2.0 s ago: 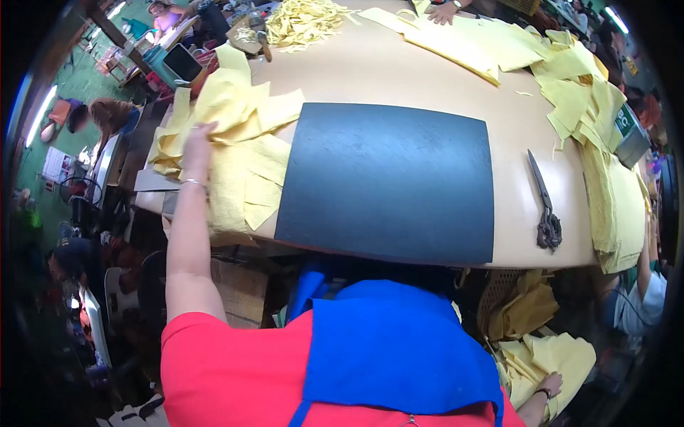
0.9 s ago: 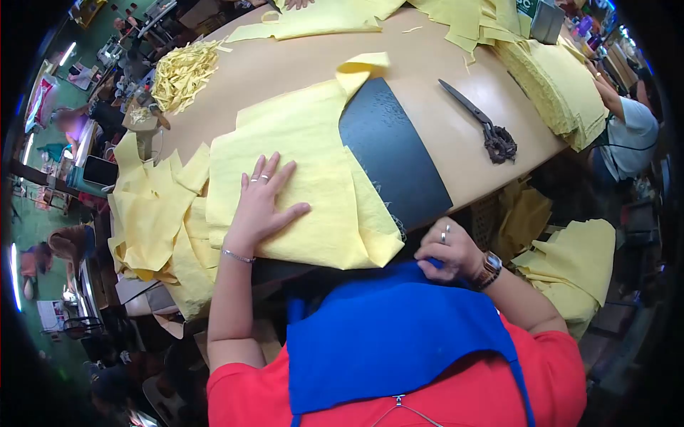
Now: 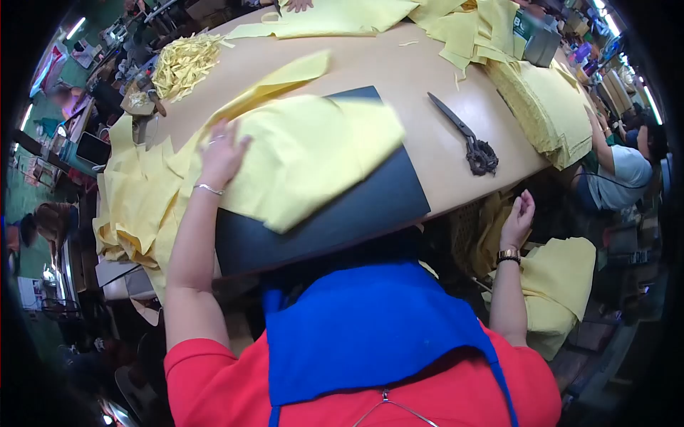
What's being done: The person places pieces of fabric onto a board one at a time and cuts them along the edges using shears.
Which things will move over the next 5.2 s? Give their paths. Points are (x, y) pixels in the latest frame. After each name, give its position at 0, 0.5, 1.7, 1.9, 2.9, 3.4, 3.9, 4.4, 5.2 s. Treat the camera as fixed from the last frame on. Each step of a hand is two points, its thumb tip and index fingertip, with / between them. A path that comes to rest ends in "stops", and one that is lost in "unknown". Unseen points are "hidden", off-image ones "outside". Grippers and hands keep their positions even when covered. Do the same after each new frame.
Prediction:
yellow fabric piece with two straps: (294, 149) (257, 143) (271, 166) hidden hidden hidden hidden hidden (298, 190)
large dark shears: (468, 137) (467, 135) (399, 211) (399, 213) (401, 209) (406, 210) stops
left hand: (247, 139)/(235, 121) (261, 184)/(244, 150) (338, 218)/(334, 178) unknown
right hand: (519, 199)/(525, 191) (476, 149)/(479, 139) (418, 235)/(414, 239) (415, 241)/(416, 243) (414, 235)/(419, 241) (412, 234)/(415, 241) stops

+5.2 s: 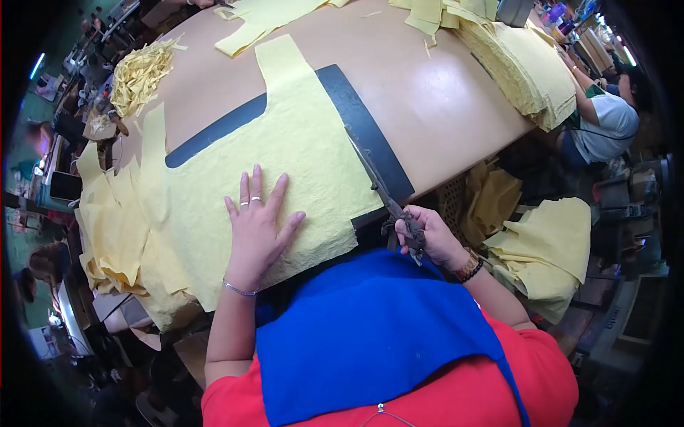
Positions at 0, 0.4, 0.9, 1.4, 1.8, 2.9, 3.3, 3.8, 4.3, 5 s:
yellow fabric piece with two straps: (267, 192) (268, 192) hidden hidden hidden (203, 210) (166, 213) (180, 220) (177, 226) (177, 225)
large dark shears: (389, 201) (388, 201) (388, 198) (388, 196) (387, 193) (400, 195) (391, 200) (374, 204) stops
right hand: (395, 222)/(399, 229) (395, 222)/(398, 230) (394, 220)/(396, 227) (392, 217)/(394, 224) (392, 212)/(394, 221) (419, 210)/(405, 227) (409, 219)/(398, 236) (393, 221)/(388, 240) (387, 234)/(388, 242) (388, 232)/(388, 242)

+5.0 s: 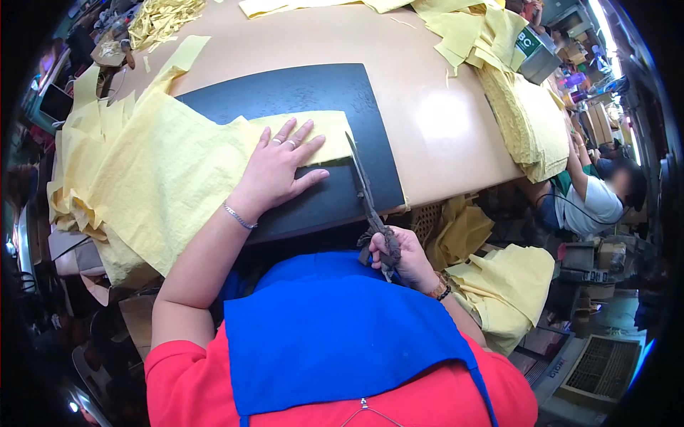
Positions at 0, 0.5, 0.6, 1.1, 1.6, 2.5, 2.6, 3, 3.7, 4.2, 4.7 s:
yellow fabric piece with two straps: (164, 173) hidden hidden hidden (167, 169) (282, 85) (256, 81) (217, 73) (205, 104) stops
large dark shears: (370, 208) (367, 204) (366, 204) (367, 199) (370, 195) (435, 187) (426, 193) (375, 211) (363, 231) (357, 233) (356, 234)
right hand: (376, 234)/(372, 244) (371, 232)/(365, 238) (369, 233)/(363, 238) (370, 225)/(364, 233) (375, 217)/(367, 226) (433, 212)/(421, 219) (424, 217)/(413, 224) (386, 241)/(387, 249) (409, 253)/(398, 263) (397, 253)/(392, 264) (387, 265)/(390, 269)

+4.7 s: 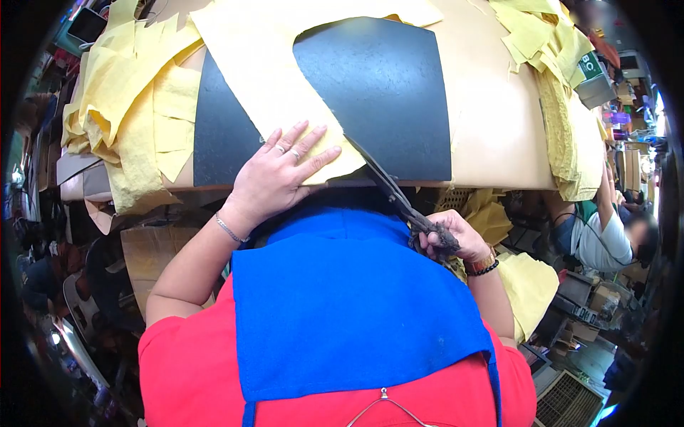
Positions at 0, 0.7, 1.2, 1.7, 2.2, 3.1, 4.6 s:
yellow fabric piece with two straps: (267, 30) (290, 6) (295, 10) (301, 14) (304, 18) (308, 27) (311, 34)
large dark shears: (401, 200) (397, 194) (395, 194) (394, 191) (387, 184) (385, 179) (391, 180)
left hand: (319, 189)/(338, 148) (317, 160)/(284, 98) unknown
right hand: (427, 239)/(427, 244) (417, 238)/(420, 240) (416, 236)/(415, 240) (408, 231)/(407, 234) (404, 224)/(403, 228) (402, 218)/(402, 224) (409, 213)/(410, 222)

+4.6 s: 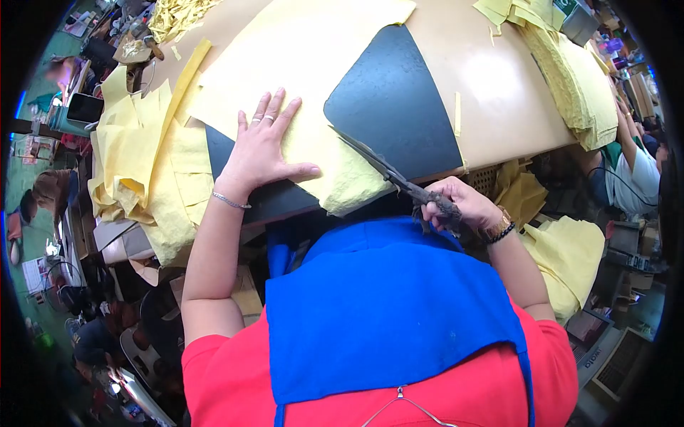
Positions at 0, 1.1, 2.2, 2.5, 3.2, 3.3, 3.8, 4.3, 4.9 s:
yellow fabric piece with two straps: (286, 69) (284, 80) (277, 98) (276, 103) (281, 118) (281, 120) (283, 118) hidden hidden
large dark shears: (400, 181) (399, 180) (401, 175) (403, 175) (405, 174) (406, 174) (407, 174) (403, 168) (411, 170)
left hand: (316, 173)/(297, 100) (336, 180)/(301, 108) unknown
right hand: (424, 210)/(428, 218) (424, 208)/(427, 217) (425, 205)/(425, 212) (427, 203)/(427, 213) (424, 200)/(426, 212) (424, 200)/(426, 213) (422, 199)/(423, 209) stops

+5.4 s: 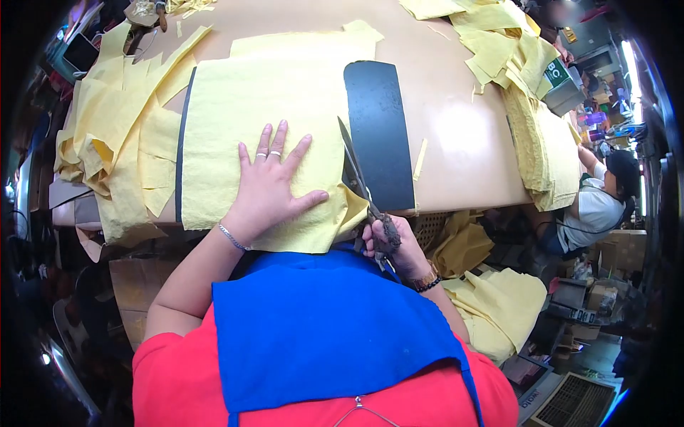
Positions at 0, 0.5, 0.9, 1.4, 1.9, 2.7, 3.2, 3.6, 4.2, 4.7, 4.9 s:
yellow fabric piece with two straps: hidden hidden hidden (275, 142) (276, 143) (277, 145) (290, 139) (292, 138) (296, 143) (300, 147) (301, 149)

